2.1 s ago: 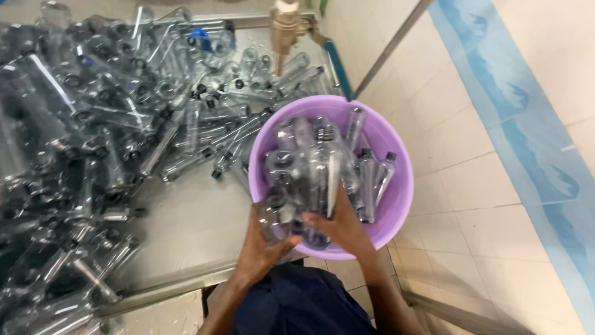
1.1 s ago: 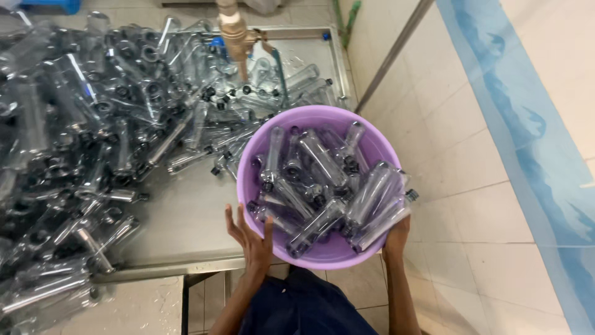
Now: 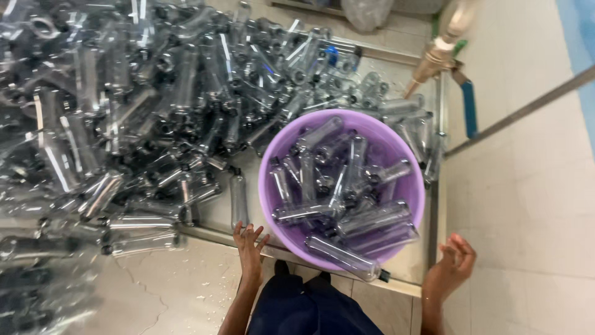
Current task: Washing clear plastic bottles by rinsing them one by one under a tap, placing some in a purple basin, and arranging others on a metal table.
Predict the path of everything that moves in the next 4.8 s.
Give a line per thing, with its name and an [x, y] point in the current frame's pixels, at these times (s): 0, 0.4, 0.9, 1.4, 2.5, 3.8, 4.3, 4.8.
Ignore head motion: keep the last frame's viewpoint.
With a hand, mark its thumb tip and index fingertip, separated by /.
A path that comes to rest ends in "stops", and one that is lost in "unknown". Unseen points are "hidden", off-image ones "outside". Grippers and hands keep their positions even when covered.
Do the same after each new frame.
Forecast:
small bunch of clear plastic bottles: hidden [196, 69] [193, 67] [212, 82] [339, 172] hidden hidden hidden
clear plastic bottle with black neck: hidden hidden hidden hidden hidden [417, 172] [387, 130] [385, 121]
left hand: [248, 234]/[241, 227] [174, 161]/[158, 154] [210, 84]/[188, 80] [232, 102]/[212, 104] [320, 177]/[315, 181] [290, 206]/[295, 170] [405, 162]/[387, 107] [402, 142]/[384, 98]
right hand: [451, 254]/[457, 243] [261, 149]/[261, 140] [199, 78]/[220, 89] [220, 93]/[211, 106] [352, 209]/[373, 192] [442, 197]/[474, 172] [380, 132]/[409, 101] [448, 106]/[440, 91]

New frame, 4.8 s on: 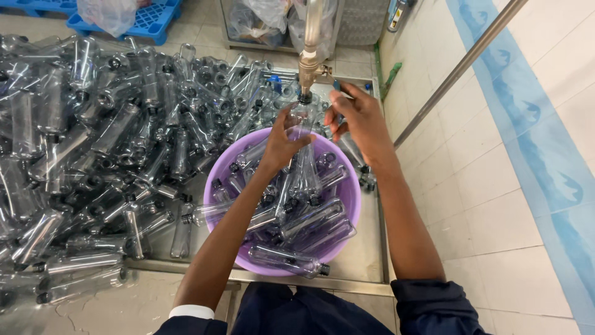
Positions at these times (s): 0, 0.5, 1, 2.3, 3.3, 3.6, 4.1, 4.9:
blue tap lever: [338, 93] [334, 97] [333, 98] [332, 102] stops
clear plastic bottle with black neck: hidden hidden hidden hidden [312, 177] [310, 174] [330, 179] [345, 134]
right hand: [332, 101]/[331, 91] [332, 112]/[329, 86] [328, 117]/[326, 90] [328, 118]/[329, 90] [325, 186]/[296, 187] [313, 192]/[292, 182] [341, 195]/[349, 158] [342, 147]/[353, 127]

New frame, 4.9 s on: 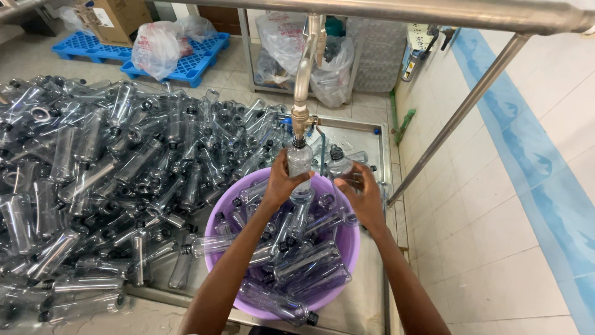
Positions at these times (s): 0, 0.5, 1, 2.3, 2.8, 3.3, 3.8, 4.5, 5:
clear plastic bottle with black neck: [299, 167] [299, 167] [299, 167] outside outside hidden hidden hidden hidden
clear plastic bottle with black neck: [343, 177] [337, 171] [339, 170] hidden hidden [314, 167] [309, 162] [306, 159] [305, 158]
clear plastic bottle with black neck: [324, 203] [324, 203] [324, 203] hidden hidden hidden hidden [331, 202] [353, 170]
left hand: [317, 179]/[301, 153] [318, 179]/[301, 153] [316, 180]/[301, 155] outside outside unknown
right hand: [338, 188]/[351, 170] [331, 181]/[345, 162] [328, 180]/[345, 161] unknown

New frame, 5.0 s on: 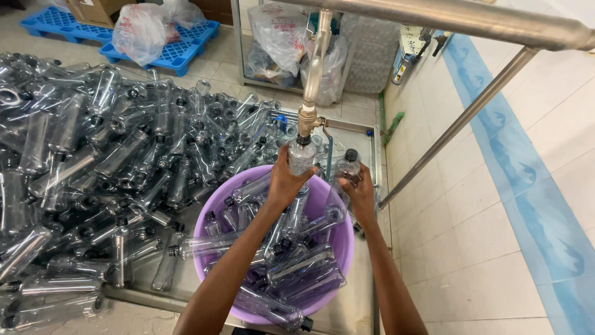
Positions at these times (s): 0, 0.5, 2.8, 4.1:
clear plastic bottle with black neck: [300, 161] [300, 158] outside hidden
clear plastic bottle with black neck: [348, 175] [340, 169] hidden [301, 157]
left hand: [315, 171]/[294, 147] [316, 172]/[293, 148] outside [313, 176]/[295, 154]

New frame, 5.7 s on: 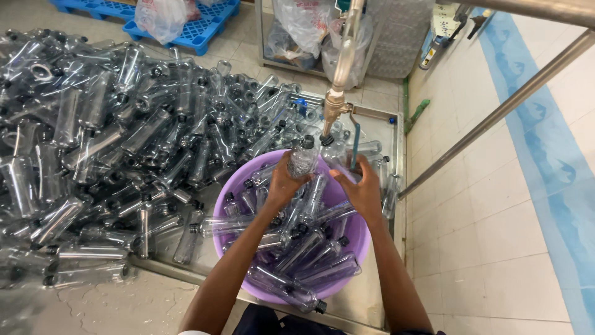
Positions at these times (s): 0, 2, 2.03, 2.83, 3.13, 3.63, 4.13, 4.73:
clear plastic bottle with black neck: [338, 163] [330, 156] [330, 155] [325, 145] [325, 146] [325, 146] [322, 152] [312, 156]
clear plastic bottle with black neck: [284, 288] [284, 288] [284, 288] [284, 288] [286, 283] [367, 262] [368, 194] [347, 156]
right hand: [331, 179]/[350, 159] [329, 161]/[345, 152] [328, 162]/[345, 154] [310, 218]/[327, 198] [297, 319]/[302, 277] [392, 260]/[390, 229] [355, 187]/[378, 163] [333, 170]/[356, 145]

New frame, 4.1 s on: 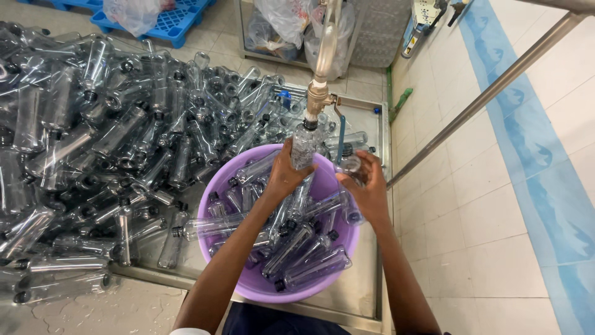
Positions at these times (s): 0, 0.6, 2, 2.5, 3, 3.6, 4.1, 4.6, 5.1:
clear plastic bottle with black neck: [304, 147] [294, 152] outside outside hidden hidden hidden hidden hidden
clear plastic bottle with black neck: [351, 189] [329, 151] hidden [324, 155] [307, 153] [310, 136] [313, 144] [308, 144] [306, 148]
clear plastic bottle with black neck: [314, 270] [314, 270] [314, 270] [314, 270] [314, 270] [314, 270] [319, 268] [351, 261] [358, 162]
left hand: [313, 172]/[296, 144] [303, 180]/[286, 151] outside outside [77, 244]/[46, 251] [322, 159]/[293, 113] [328, 156]/[300, 117] [324, 160]/[297, 120] [322, 167]/[301, 141]
right hand: [338, 183]/[360, 157] [316, 166]/[338, 139] unknown

